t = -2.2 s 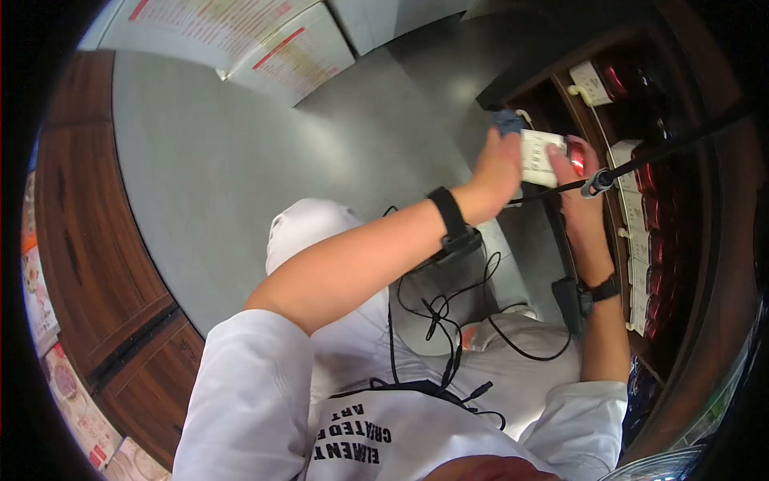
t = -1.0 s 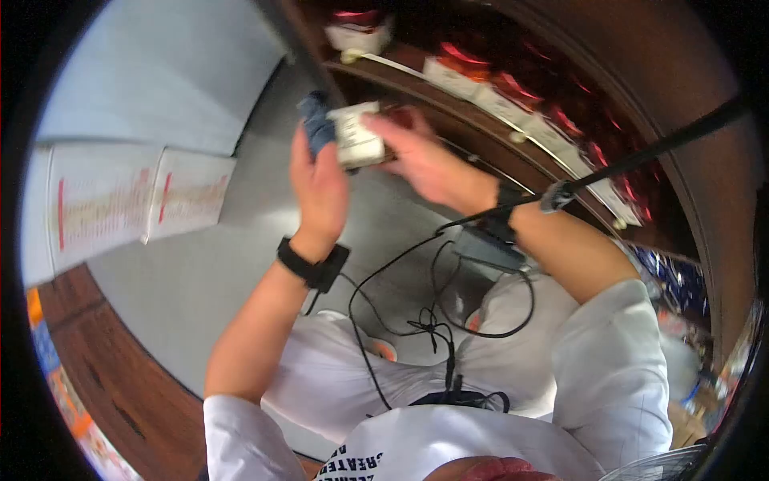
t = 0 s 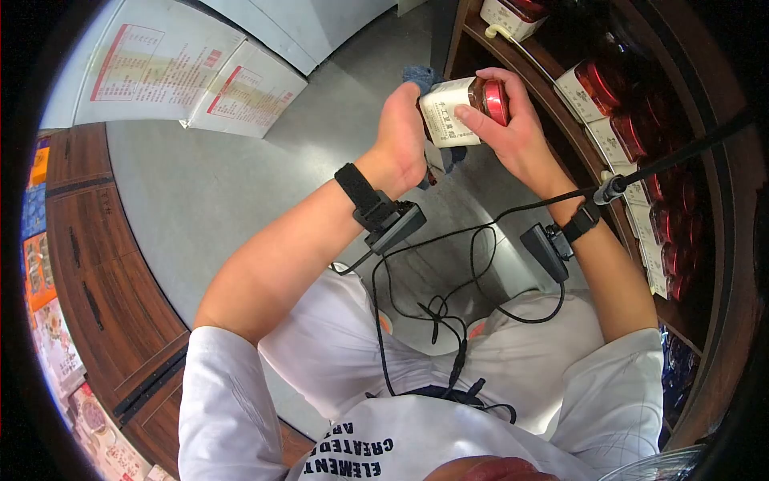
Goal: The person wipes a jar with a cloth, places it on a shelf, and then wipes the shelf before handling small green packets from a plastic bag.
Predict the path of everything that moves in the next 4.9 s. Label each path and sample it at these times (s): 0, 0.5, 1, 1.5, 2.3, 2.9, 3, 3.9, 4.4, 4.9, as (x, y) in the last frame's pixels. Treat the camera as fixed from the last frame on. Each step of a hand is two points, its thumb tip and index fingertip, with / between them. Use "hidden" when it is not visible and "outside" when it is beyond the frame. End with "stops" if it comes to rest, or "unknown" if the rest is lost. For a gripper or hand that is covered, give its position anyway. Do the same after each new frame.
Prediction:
blue-grey cloth: (435, 126) (481, 86) (429, 68) (419, 64) (441, 88) (413, 90) (421, 85) (432, 88) (425, 79) (424, 81)
red-lidded jar with white label: (463, 111) (510, 102) (489, 77) (494, 84) (501, 87) (551, 49) (551, 53) (571, 40) (556, 52) (562, 58)
left hand: (423, 86)/(461, 88) (472, 116)/(472, 68) (431, 57)/(445, 52) (407, 42)/(438, 43) (412, 102)/(420, 75) (396, 61)/(413, 74) (404, 59)/(421, 75) (420, 62)/(425, 83) (413, 57)/(420, 80) (410, 57)/(419, 79)
right hand: (461, 112)/(479, 78) (520, 69)/(494, 74) (530, 62)/(479, 58) (536, 72)/(485, 66) (533, 66)/(507, 66) (549, 44)/(567, 7) (542, 49)/(567, 13) (555, 41)/(574, 0) (542, 48)/outside (487, 7)/outside

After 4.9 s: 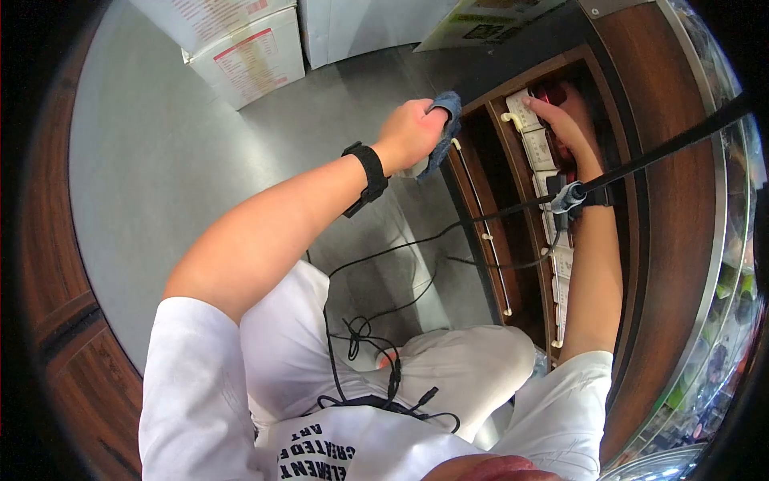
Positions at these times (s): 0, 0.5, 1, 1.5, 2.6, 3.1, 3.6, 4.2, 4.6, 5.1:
blue-grey cloth: (443, 130) (442, 125) (441, 144) (426, 129) (426, 151) (443, 122) (455, 137) (452, 123) (341, 108) (376, 127)
red-lidded jar with white label: (535, 108) (555, 102) (484, 147) (457, 155) (478, 143) (472, 155) (454, 169) (459, 173) (531, 150) (551, 116)
left hand: (445, 106)/(438, 125) (440, 104)/(434, 122) (442, 111)/(456, 125) (432, 118)/(453, 125) (428, 118)/(445, 132) (444, 133)/(440, 135) (448, 154)/(452, 143) (433, 101)/(429, 103) (336, 84)/(340, 100) (366, 94)/(368, 108)
right hand: (524, 98)/(539, 87) (560, 85)/(568, 89) (479, 151)/(518, 122) (443, 168)/(486, 131) (475, 140)/(506, 126) (463, 151)/(491, 129) (437, 181)/(487, 123) (447, 177)/(496, 126) (528, 141)/(557, 119) (538, 107)/(581, 95)

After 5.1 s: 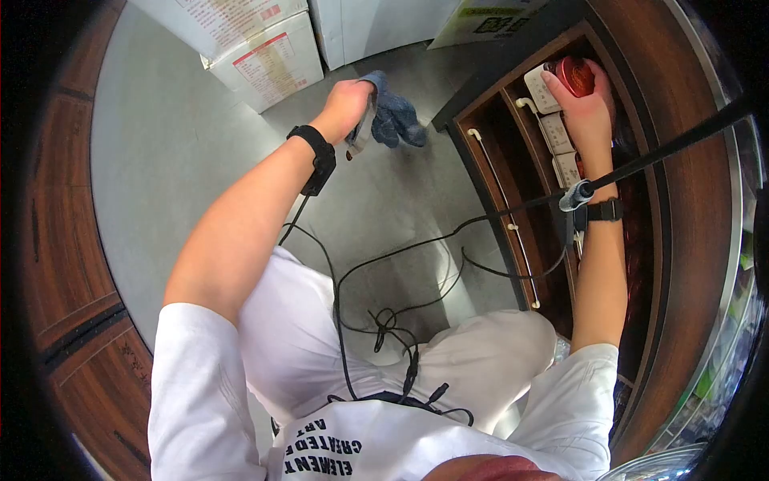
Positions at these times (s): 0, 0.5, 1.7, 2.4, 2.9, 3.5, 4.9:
blue-grey cloth: (387, 113) (380, 115) (435, 173) (443, 200) (494, 182) (622, 233) (607, 332)
red-lidded jar with white label: (558, 83) (549, 93) (540, 105) stops
left hand: (373, 81)/(378, 96) (372, 86)/(377, 101) (430, 130)/(436, 122) (277, 332)/(283, 325) (282, 368)/(275, 365) (306, 353)/(300, 347) (276, 332)/(281, 331)
right hand: (542, 74)/(585, 62) (536, 84)/(573, 67) (439, 185)/(434, 184) (454, 191)/(452, 195) (512, 168)/(507, 169) (662, 217)/(643, 211) (690, 373)/(677, 371)

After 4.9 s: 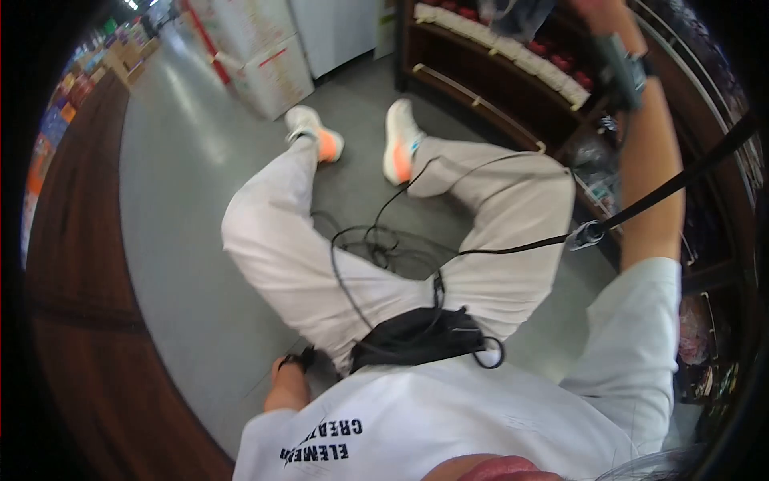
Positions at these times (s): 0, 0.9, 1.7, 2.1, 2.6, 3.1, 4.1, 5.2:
blue-grey cloth: (517, 14) (524, 126) (544, 141) (514, 120) (510, 117) (525, 135) (513, 120) (613, 266)
left hand: (282, 352)/(293, 357) (345, 48)/(344, 44) (379, 73)/(380, 68) (391, 66)/(396, 49) (396, 75)/(401, 57) (403, 76)/(408, 60) (416, 91)/(424, 81) (400, 107)/(409, 104)
right hand: outside (540, 109)/(537, 113) (536, 117)/(547, 114) (500, 96)/(508, 97) (504, 94)/(511, 84) (528, 122)/(535, 117) (511, 128)/(515, 118) (637, 265)/(637, 263)

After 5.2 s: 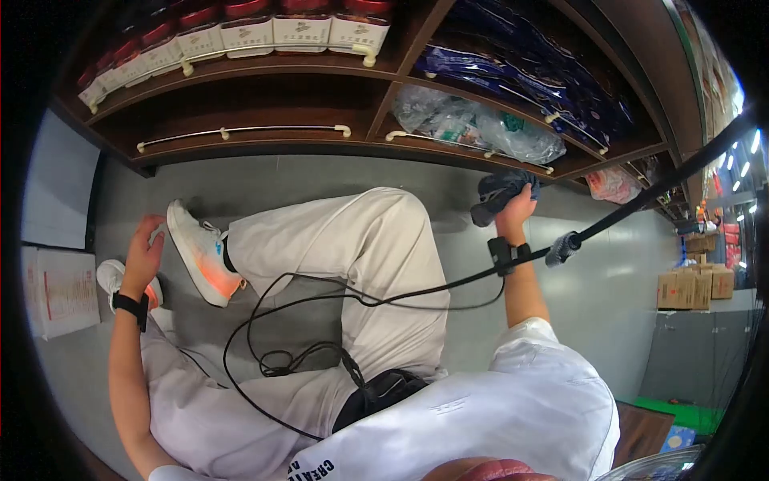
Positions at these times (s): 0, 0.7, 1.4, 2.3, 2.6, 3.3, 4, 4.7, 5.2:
blue-grey cloth: (500, 195) (480, 181) (431, 164) (500, 188) (528, 184) (522, 193) (622, 252) (655, 334) (626, 284)
left hand: (158, 236)/(162, 220) (165, 243)/(166, 228) (169, 250)/(172, 237) (169, 257)/(171, 244) (126, 218)/(130, 203) unknown
right hand: (530, 181)/(527, 175) (491, 164)/(495, 162) (437, 160)/(441, 157) (510, 183)/(518, 174) (529, 178)/(537, 172) (531, 185)/(538, 174) (644, 238)/(649, 215) (686, 320)/(693, 302) (653, 263)/(654, 253)

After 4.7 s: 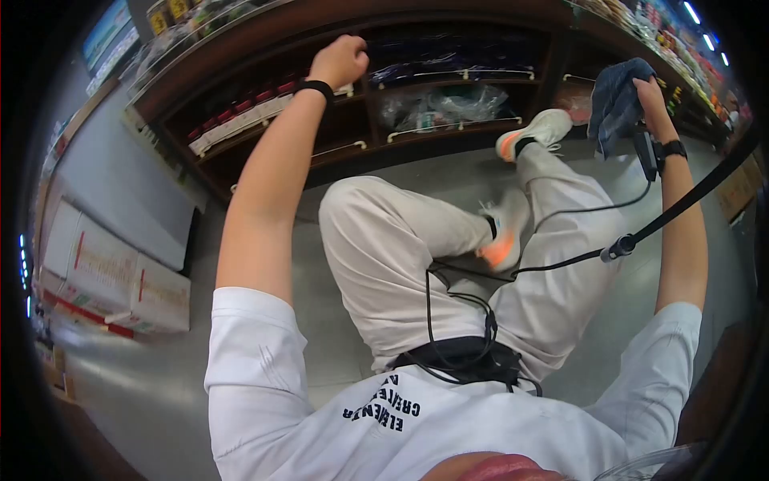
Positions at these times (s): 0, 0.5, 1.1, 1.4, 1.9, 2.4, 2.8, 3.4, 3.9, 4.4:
blue-grey cloth: (616, 102) (587, 112) (523, 168) stops
clear plastic bag of green packets: (463, 106) (463, 106) (472, 108) (472, 105) (464, 112) (470, 116) (484, 122) (506, 113) (488, 175) (496, 177)
left hand: (362, 54)/(362, 46) (427, 106)/(427, 101) (459, 116)/(463, 103) (473, 115)/(472, 112) (481, 119)/(479, 117) (441, 112)/(429, 95) (456, 120)/(437, 110) (465, 98)/(456, 99) (463, 147)/(470, 161) (479, 169)/(473, 169)
right hand: (632, 77)/(632, 69) (597, 88)/(593, 83) (532, 160)/(529, 163) (521, 116)/(522, 131) (485, 98)/(463, 102) (487, 97)/(482, 97) (499, 111)/(493, 110) (527, 114)/(518, 111) (489, 186)/(485, 193) (510, 175)/(505, 182)

